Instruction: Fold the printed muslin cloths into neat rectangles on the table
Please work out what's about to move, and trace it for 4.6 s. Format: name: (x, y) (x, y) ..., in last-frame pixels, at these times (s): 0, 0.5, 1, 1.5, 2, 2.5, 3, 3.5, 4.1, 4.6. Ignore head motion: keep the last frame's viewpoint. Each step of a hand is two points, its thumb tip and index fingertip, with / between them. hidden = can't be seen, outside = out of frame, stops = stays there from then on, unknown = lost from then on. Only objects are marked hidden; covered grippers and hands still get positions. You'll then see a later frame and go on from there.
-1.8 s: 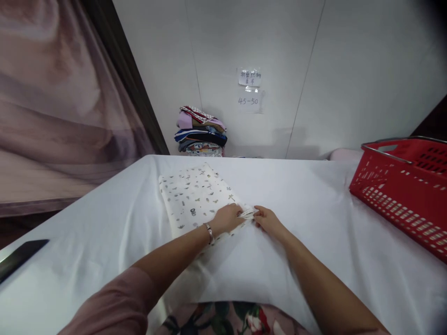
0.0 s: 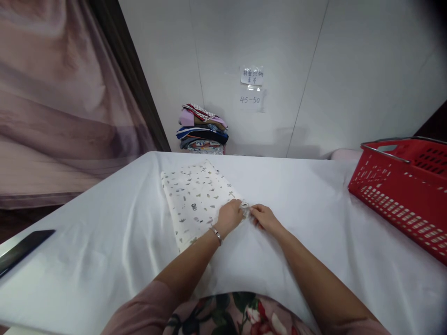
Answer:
white printed muslin cloth: (201, 199) (202, 199) (202, 199) (202, 198) (201, 200) (201, 200) (202, 200) (202, 202) (201, 203) (198, 210)
left hand: (240, 210)/(241, 209) (238, 210)/(240, 207) (241, 214)/(243, 211) (237, 206)/(237, 205) (238, 210)/(240, 206) (243, 215)/(244, 211) (223, 229)/(224, 217) (192, 246)/(193, 233) (181, 256)/(180, 239) (157, 271)/(172, 254)
right hand: (250, 209)/(249, 212) (248, 211)/(251, 214) (249, 208)/(250, 207) (253, 209)/(252, 212) (250, 214)/(251, 215) (250, 203)/(250, 205) (250, 209)/(250, 202) (250, 209)/(248, 203) (250, 217)/(247, 207) (246, 224)/(243, 211)

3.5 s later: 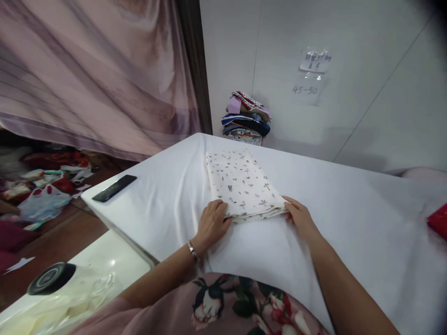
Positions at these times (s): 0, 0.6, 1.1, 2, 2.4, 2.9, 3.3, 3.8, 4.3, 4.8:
white printed muslin cloth: (240, 183) (238, 185) (235, 190) (232, 190) (236, 190) (237, 190) (237, 191) (236, 189) (235, 182) (235, 179)
left hand: (226, 218)/(228, 208) (215, 223)/(216, 209) (197, 227)/(209, 218) (236, 164)/(239, 160) (248, 166)/(254, 166) (249, 163)/(250, 166) (252, 165)/(256, 166) (255, 175)/(264, 168) (270, 232)/(276, 206) (252, 213)/(263, 217)
right hand: (284, 204)/(282, 198) (282, 211)/(280, 201) (278, 217)/(275, 203) (275, 222)/(273, 202) (275, 226)/(269, 205) (273, 226)/(267, 206) (275, 225)/(270, 205) (277, 225)/(273, 204) (276, 212)/(277, 195) (278, 199)/(278, 194)

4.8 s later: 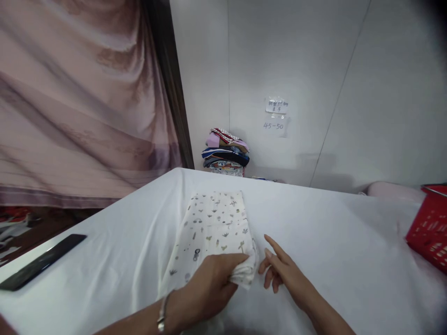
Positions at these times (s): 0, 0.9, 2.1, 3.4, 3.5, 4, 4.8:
white printed muslin cloth: (214, 233) (175, 255) (247, 222) (255, 225) (256, 224) (257, 225) (259, 228)
right hand: (266, 248)/(266, 237) (266, 210)/(267, 202) (322, 264)/(328, 253) (315, 259)/(320, 251) (318, 263)/(321, 252) (325, 258)/(325, 251) (324, 266)/(327, 255)

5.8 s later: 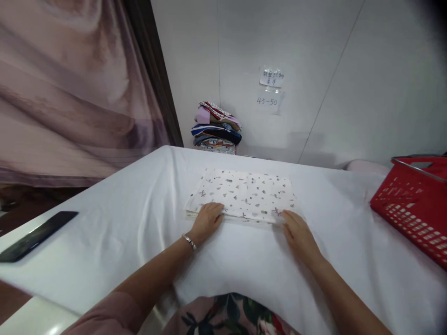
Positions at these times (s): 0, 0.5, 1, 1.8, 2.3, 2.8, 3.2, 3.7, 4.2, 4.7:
white printed muslin cloth: (244, 195) (244, 195) (244, 195) (244, 195) (244, 195) (244, 205) (244, 204) (273, 208) (279, 208) (278, 206)
left hand: (221, 215)/(225, 208) (217, 215)/(223, 215) (200, 218)/(205, 215) (197, 213)/(210, 211) (191, 223)/(201, 211) (200, 194)/(199, 198) (204, 187)/(206, 192) (297, 195)/(292, 194) (278, 199)/(277, 197) (263, 201)/(257, 192)
right hand: (286, 225)/(281, 214) (280, 225)/(269, 217) (290, 232)/(282, 220) (298, 230)/(283, 216) (287, 234)/(278, 218) (244, 193)/(250, 189) (243, 196)/(247, 189) (297, 191)/(288, 188) (296, 199)/(292, 195) (299, 202)/(303, 196)

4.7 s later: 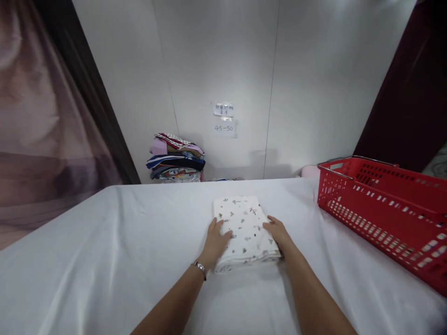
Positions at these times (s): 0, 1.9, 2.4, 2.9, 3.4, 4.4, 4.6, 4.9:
white printed muslin cloth: (244, 232) (220, 232) stops
left hand: (229, 230)/(223, 220) (238, 269)/(240, 252) (242, 285)/(243, 255) (242, 282)/(245, 257) (233, 275)/(235, 253) (195, 266)/(192, 243) (191, 264)/(190, 244) (183, 267)/(186, 255)
right hand: (263, 221)/(268, 213) (247, 207)/(244, 199) (248, 202)/(243, 201) (245, 202)/(244, 195) (234, 222)/(234, 212) (225, 283)/(221, 254) (227, 276)/(221, 254) unknown

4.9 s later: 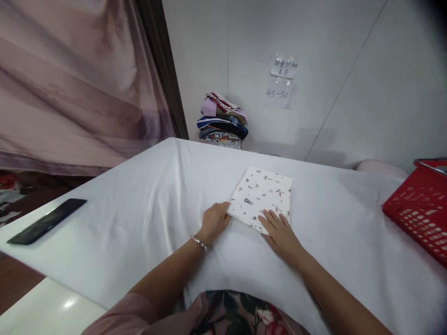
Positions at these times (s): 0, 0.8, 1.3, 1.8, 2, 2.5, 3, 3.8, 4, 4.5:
white printed muslin cloth: (262, 198) (262, 198) (262, 198) (262, 198) (262, 198) (263, 201) (246, 190) (247, 194) stops
left hand: (227, 214)/(229, 206) (250, 212)/(250, 198) (248, 214)/(248, 201) (247, 215)/(248, 202) (248, 214)/(248, 201) (245, 210)/(242, 198) (224, 172)/(225, 167) (239, 213)/(243, 205) (257, 214)/(260, 207) (265, 211)/(267, 209)

